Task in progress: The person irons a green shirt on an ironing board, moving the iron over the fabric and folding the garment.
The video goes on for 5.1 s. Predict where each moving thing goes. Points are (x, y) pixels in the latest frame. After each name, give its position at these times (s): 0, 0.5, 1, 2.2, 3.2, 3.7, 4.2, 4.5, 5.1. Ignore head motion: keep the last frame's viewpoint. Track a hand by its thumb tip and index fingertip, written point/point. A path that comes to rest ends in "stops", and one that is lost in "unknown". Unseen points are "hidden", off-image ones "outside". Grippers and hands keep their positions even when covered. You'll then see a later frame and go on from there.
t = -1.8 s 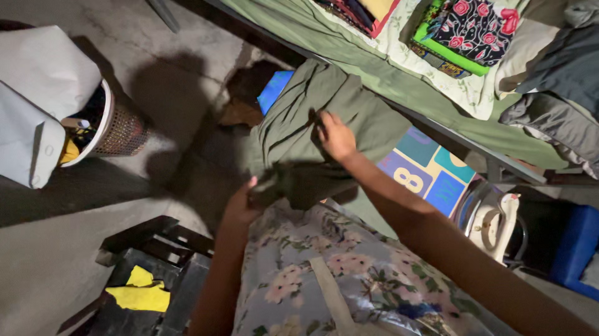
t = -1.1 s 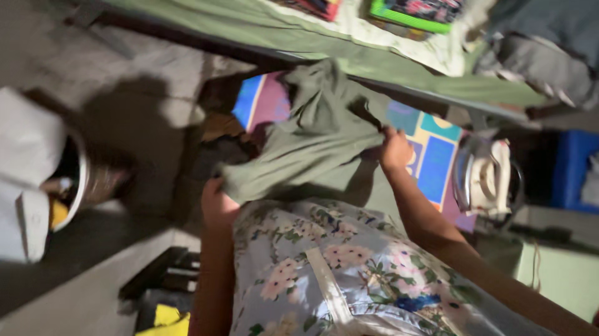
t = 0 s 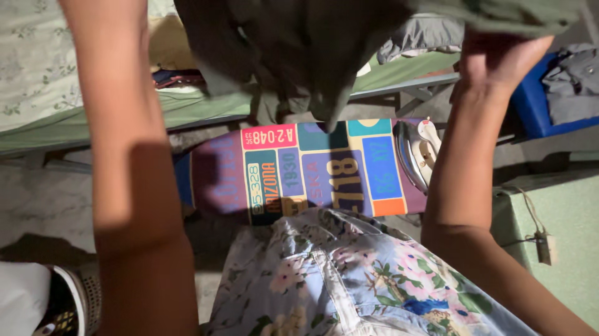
olive green shirt: (299, 47) (292, 93) (281, 68) (252, 134) (244, 135) (244, 137) (244, 143) (238, 146) (235, 136)
white clothes iron: (419, 154) (419, 154) (419, 154) (411, 110) (445, 111) (438, 115) (422, 110) stops
left hand: outside (183, 61)/(184, 59) (145, 98)/(139, 88) (321, 163)/(327, 157) (340, 176)/(337, 166) (339, 176)/(340, 162) (338, 155)/(339, 151) (306, 129)/(310, 127) (301, 136)/(298, 124)
right hand: (550, 3)/outside (426, 55)/(413, 48) unknown

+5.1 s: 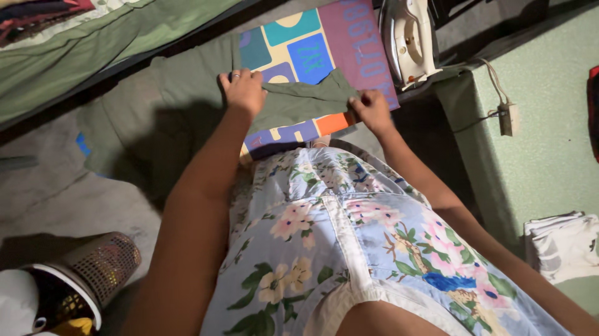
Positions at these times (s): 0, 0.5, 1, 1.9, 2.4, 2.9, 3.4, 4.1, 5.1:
olive green shirt: (183, 112) (173, 117) (157, 119) (125, 123) (111, 121) (110, 122) (119, 142) stops
white clothes iron: (409, 42) (409, 42) (409, 42) (409, 42) (409, 42) (409, 42) (409, 42) (363, 59) (337, 102)
left hand: (265, 92)/(258, 78) (278, 92)/(272, 84) (282, 82)/(277, 79) (278, 61)/(275, 60) (284, 63)/(284, 64) (229, 86)/(220, 82) (248, 93)/(247, 87) (287, 116)/(282, 88) (290, 122)/(264, 83)
right hand: (353, 101)/(360, 106) (330, 82)/(334, 89) (319, 87)/(322, 76) (310, 98)/(311, 74) (285, 92)/(276, 86) (292, 100)/(280, 81) (286, 110)/(289, 73) (358, 43)/(373, 13) (334, 86)/(351, 74)

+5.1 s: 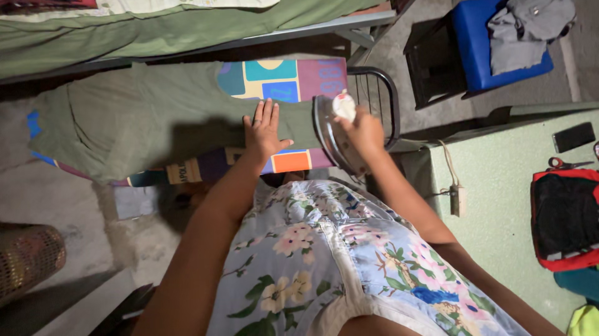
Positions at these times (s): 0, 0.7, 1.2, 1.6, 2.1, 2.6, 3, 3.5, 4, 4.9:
olive green shirt: (159, 117) (159, 117) (159, 117) (159, 117) (159, 117) (159, 117) (159, 117) (159, 117) (136, 130) (153, 125)
white clothes iron: (339, 133) (288, 139) (283, 143) (291, 135) (279, 115) (251, 97) (238, 112) (278, 136) (292, 154) (230, 169)
left hand: (290, 144)/(275, 105) (279, 154)/(251, 114) (261, 139)/(244, 112) (256, 132)/(247, 109) (244, 92)/(249, 89) (234, 80)/(238, 81) (226, 96)/(226, 90) (221, 142)/(217, 139) (183, 130)/(192, 130) (164, 125)/(169, 127)
right hand: (337, 120)/(354, 113) (300, 129)/(316, 123) (301, 134)/(315, 123) (306, 125)/(321, 115) (302, 123)/(312, 110) (279, 108)/(292, 95) (262, 111)/(275, 98) (302, 123)/(309, 103) (315, 126)/(322, 107) (263, 138)/(267, 117)

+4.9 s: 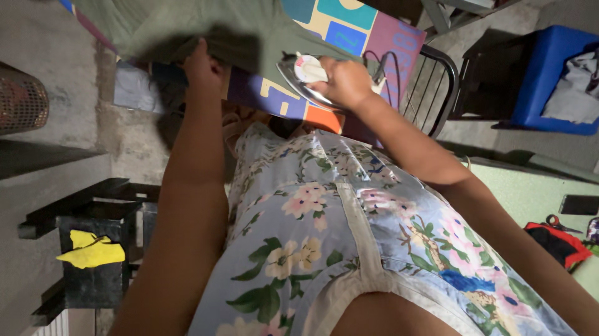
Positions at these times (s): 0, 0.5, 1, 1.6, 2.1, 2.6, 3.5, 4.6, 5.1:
olive green shirt: (201, 28) (204, 18) (240, 19) (253, 20) (268, 17) (274, 26) (282, 31) (289, 27) (289, 27)
white clothes iron: (318, 84) (311, 78) (293, 78) (286, 83) (317, 90) (316, 99) (331, 97) (353, 98) (342, 72)
left hand: (198, 41)/(201, 46) (195, 40)/(197, 45) (211, 47)/(210, 55) (212, 43)/(187, 39) (247, 67)/(220, 53) (243, 57)/(237, 47) (228, 64)/(223, 56) (274, 91)/(273, 92) (269, 94)/(268, 92)
right hand: (308, 87)/(319, 67) (302, 80)/(312, 63) (283, 77)/(293, 60) (277, 84)/(285, 65) (309, 92)/(319, 75) (312, 100)/(321, 82) (323, 98)/(336, 80) (353, 84)/(370, 85) (347, 47)/(359, 54)

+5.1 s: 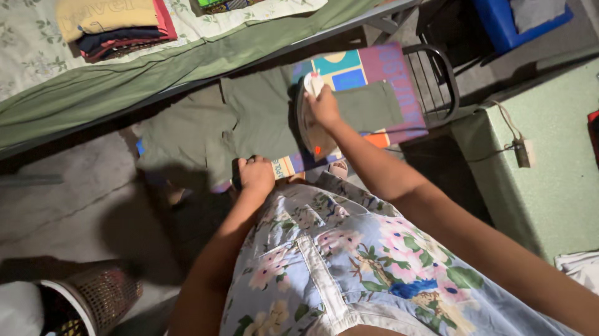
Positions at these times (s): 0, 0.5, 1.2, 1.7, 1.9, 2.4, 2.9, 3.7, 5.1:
white clothes iron: (314, 114) (310, 130) (329, 133) (419, 160) (428, 164) (406, 171) (389, 149) (446, 122) (444, 95)
left hand: (266, 169)/(265, 166) (268, 173)/(264, 168) (268, 182)/(264, 177) (274, 181)/(266, 173) (281, 169)/(279, 165) (272, 166)/(268, 165) (299, 150)/(298, 131) (306, 158)/(306, 153) (316, 165)/(312, 157)
right hand: (307, 94)/(320, 92) (313, 114)/(327, 110) (311, 110)/(323, 101) (380, 130)/(381, 110) (381, 132)/(383, 112) (341, 137)/(347, 114) (352, 120)/(370, 108) (393, 106)/(410, 100) (416, 83)/(424, 76)

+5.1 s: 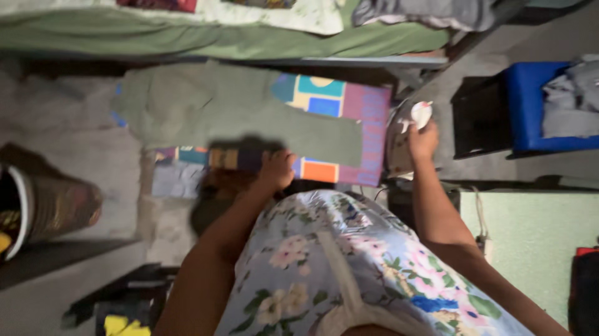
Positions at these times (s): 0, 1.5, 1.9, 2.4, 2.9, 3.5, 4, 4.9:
olive green shirt: (220, 107) (222, 106) (207, 122) (77, 170) (184, 121) (215, 118) (206, 126) (206, 126)
white clothes iron: (408, 135) (344, 142) (344, 142) (344, 142) (344, 142) (344, 142) (344, 142) (374, 156)
left hand: (291, 167)/(290, 158) (197, 117)/(198, 114) (126, 105)/(130, 103) outside (79, 36)/(78, 38) (174, 54)/(172, 59) (256, 123)/(260, 120) (282, 170)/(297, 156)
right hand: (411, 123)/(421, 120) (323, 158)/(324, 146) (331, 119)/(330, 113) (304, 101)/(306, 97) (346, 111)/(341, 111) (360, 120)/(362, 124) (352, 153)/(352, 150) (402, 134)/(415, 140)

